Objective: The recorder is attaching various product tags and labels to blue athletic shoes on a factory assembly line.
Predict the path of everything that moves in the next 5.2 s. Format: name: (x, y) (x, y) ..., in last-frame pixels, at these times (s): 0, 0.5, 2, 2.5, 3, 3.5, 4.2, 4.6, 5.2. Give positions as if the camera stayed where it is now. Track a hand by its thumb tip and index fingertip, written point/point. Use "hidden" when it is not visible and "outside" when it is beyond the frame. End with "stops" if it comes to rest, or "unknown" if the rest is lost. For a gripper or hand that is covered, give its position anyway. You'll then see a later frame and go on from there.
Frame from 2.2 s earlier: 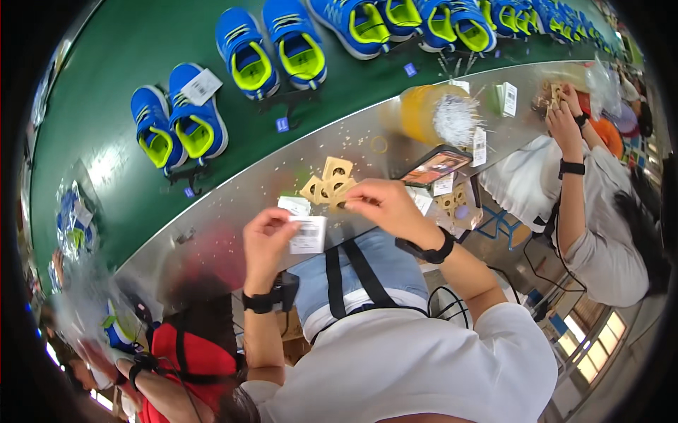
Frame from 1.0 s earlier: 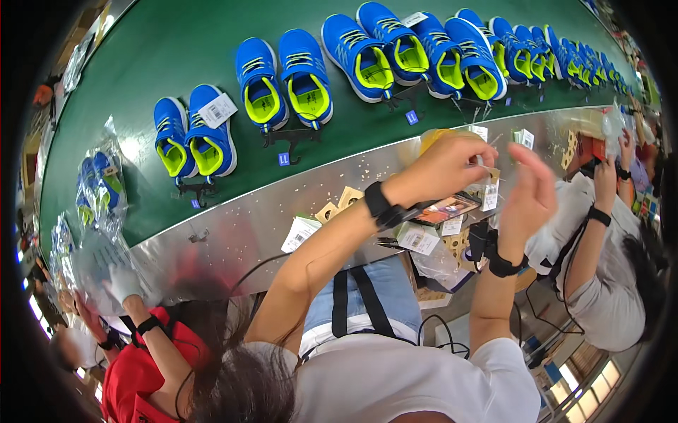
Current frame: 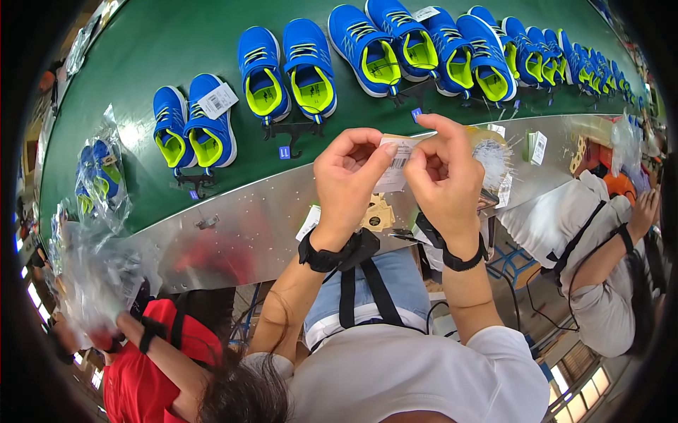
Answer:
barcode hang tag set: (394, 164) (343, 118) (328, 54) (317, 51) (308, 50) (318, 45) (269, 47) stops
pair of blue athletic shoes: (381, 44) (381, 44) (381, 44) (381, 44) (381, 44) (381, 44) (353, 33) (320, 32) (316, 43)
pair of blue athletic shoes: (471, 55) (471, 55) (471, 55) (471, 55) (471, 55) (471, 55) (462, 52) (446, 49) (448, 46)
left hand: (390, 147)/(382, 135) (360, 155)/(367, 147) (300, 43)/(301, 34) (299, 37)/(298, 22) (299, 47)/(293, 26) (302, 38)/(299, 17) (395, 80)/(376, 66) (360, 81)/(342, 61) (377, 180)/(362, 171)
right hand: (415, 155)/(422, 118) (379, 140)/(370, 137) (325, 30)/(326, 25) (313, 31)/(313, 24) (306, 38)/(305, 30) (321, 38)/(323, 26) (442, 105)/(453, 83) (444, 99)/(454, 81) (443, 89)/(454, 65)

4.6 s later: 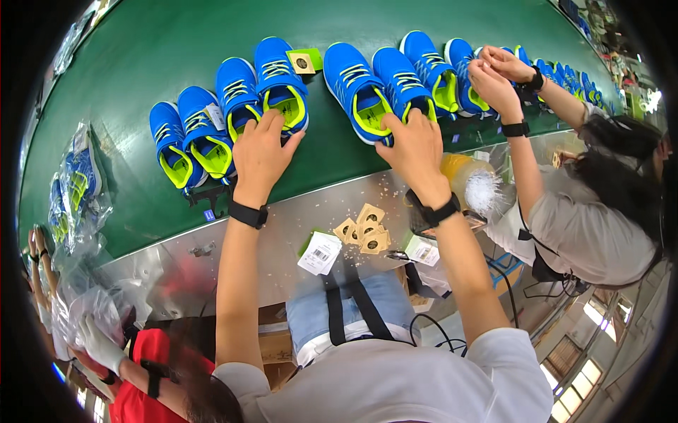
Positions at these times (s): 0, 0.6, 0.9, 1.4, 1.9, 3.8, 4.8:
barcode hang tag set: hidden (324, 249) (328, 246) (330, 251) (406, 240) (486, 164) (439, 153)
left hand: (299, 135)/(281, 119) (323, 222)/(309, 215) (324, 245)/(311, 241) (316, 248)/(316, 245) (385, 242)/(384, 236) (464, 155)/(459, 147) (438, 184)/(443, 171)
right hand: (379, 141)/(387, 122) (381, 128)/(391, 103) (381, 235)/(383, 220) (388, 236)/(391, 234) (412, 242)/(408, 234) (502, 183)/(503, 168) (447, 166)/(443, 163)

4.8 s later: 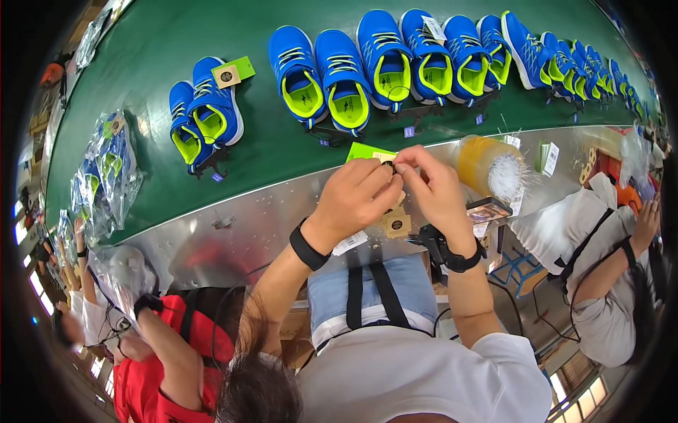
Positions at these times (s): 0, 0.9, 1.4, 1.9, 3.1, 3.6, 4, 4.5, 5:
barcode hang tag set: (371, 158) hidden hidden (304, 91) (285, 102) (267, 103) stops
barcode hang tag set: hidden hidden hidden hidden hidden hidden (354, 228) (358, 225) (402, 235)
pair of blue athletic shoes: (405, 58) (405, 58) (405, 58) (405, 58) (405, 58) (343, 67) (303, 77) stops
pair of blue athletic shoes: (477, 55) (477, 55) (477, 55) (477, 55) (477, 55) (435, 60) (426, 73) stops
left hand: (389, 189)/(394, 174) (306, 98)/(304, 89) (306, 92)/(305, 84) (288, 82)/(296, 76) (280, 96)/(273, 73) (375, 109)/(365, 95) (354, 157)/(336, 145) (350, 218)/(341, 212) (389, 229)/(390, 222)
right hand: (406, 166)/(404, 162) (340, 97)/(335, 92) (325, 87)/(324, 87) (325, 70)/(315, 67) (290, 94)/(290, 81) (417, 103)/(428, 81) (419, 146)/(421, 131) (413, 220)/(418, 213) (414, 227)/(408, 221)

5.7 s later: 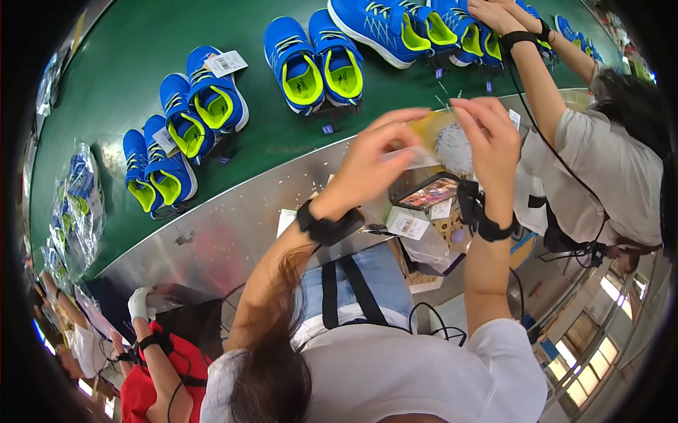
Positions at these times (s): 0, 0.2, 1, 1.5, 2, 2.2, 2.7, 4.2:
barcode hang tag set: (415, 159) (473, 150) (415, 131) (409, 122) (348, 109) hidden hidden (321, 61)
pair of blue athletic shoes: (314, 61) (314, 61) (314, 61) (314, 61) (314, 61) (311, 60) (284, 85) (285, 91)
left hand: (413, 152)/(417, 145) (472, 138)/(474, 131) (411, 124)/(406, 116) (404, 120)/(402, 111) (363, 143)/(363, 125) (350, 111)/(339, 91) (320, 124)/(310, 114) (298, 56)/(305, 55)
right hand: (454, 110)/(458, 102) (558, 142)/(556, 129) (433, 133)/(443, 100) (426, 121)/(427, 90) (380, 113)/(379, 107) (397, 105)/(395, 100) (365, 80)/(359, 78) (331, 47)/(319, 46)

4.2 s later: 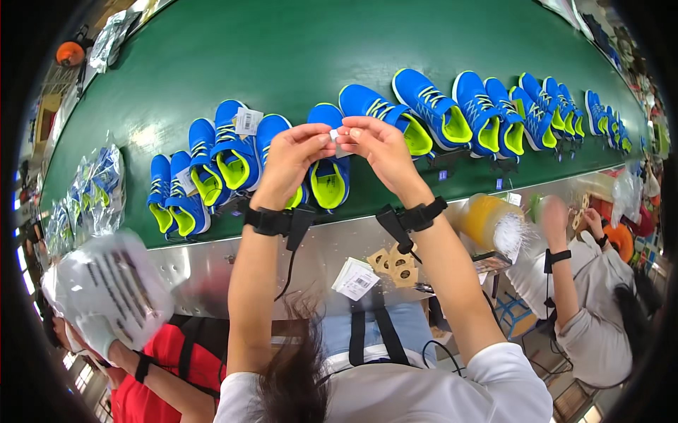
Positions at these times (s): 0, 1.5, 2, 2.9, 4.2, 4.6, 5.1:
barcode hang tag set: hidden (377, 274) (377, 274) (377, 274) (385, 260) (379, 255) (382, 252)
pair of blue athletic shoes: (408, 114) (405, 121) (415, 126) (393, 126) stops
pair of blue athletic shoes: (488, 114) (488, 114) (489, 117) (495, 128) (465, 129) stops
left hand: (321, 131)/(329, 129) (391, 145)/(359, 125) (443, 183)/(431, 162) (505, 166)/(491, 150) (379, 249)/(370, 246) (373, 248)/(370, 247) (370, 249)/(370, 245)
right hand: (354, 127)/(343, 123) (441, 169)/(440, 152) (477, 147)/(490, 133) (589, 380)/(594, 365) (440, 256)/(443, 255) (447, 251)/(447, 248) (449, 249)/(446, 247)

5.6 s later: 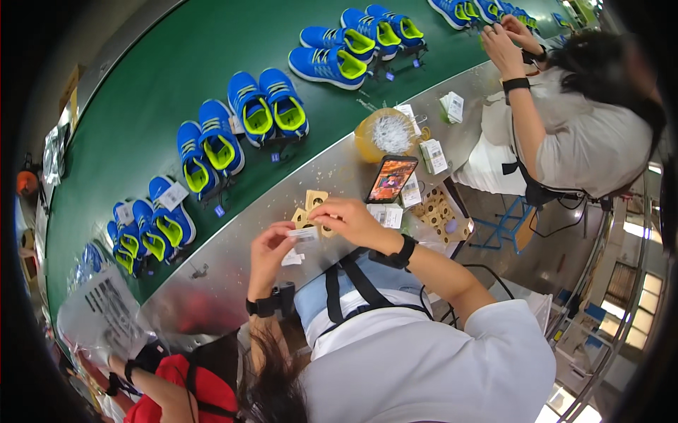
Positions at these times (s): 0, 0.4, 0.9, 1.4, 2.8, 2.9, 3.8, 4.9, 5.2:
barcode hang tag set: (303, 233) (334, 200) (351, 169) (410, 119) (327, 114) (321, 124) (332, 107) (306, 91) (310, 90)
left hand: (292, 240)/(291, 236) (323, 194)/(320, 186) (344, 162)/(344, 156) (404, 110)/(402, 107) (343, 135)/(347, 123) (337, 144)/(341, 132) (298, 122)/(292, 116) (292, 94)/(296, 91) (302, 94)/(296, 85)
right hand: (321, 218)/(316, 214) (345, 189)/(345, 179) (378, 90)/(380, 86) (472, 81)/(466, 76) (351, 121)/(348, 122) (344, 127)/(343, 125) (330, 102)/(329, 102) (315, 79)/(306, 80) (312, 82)/(307, 81)

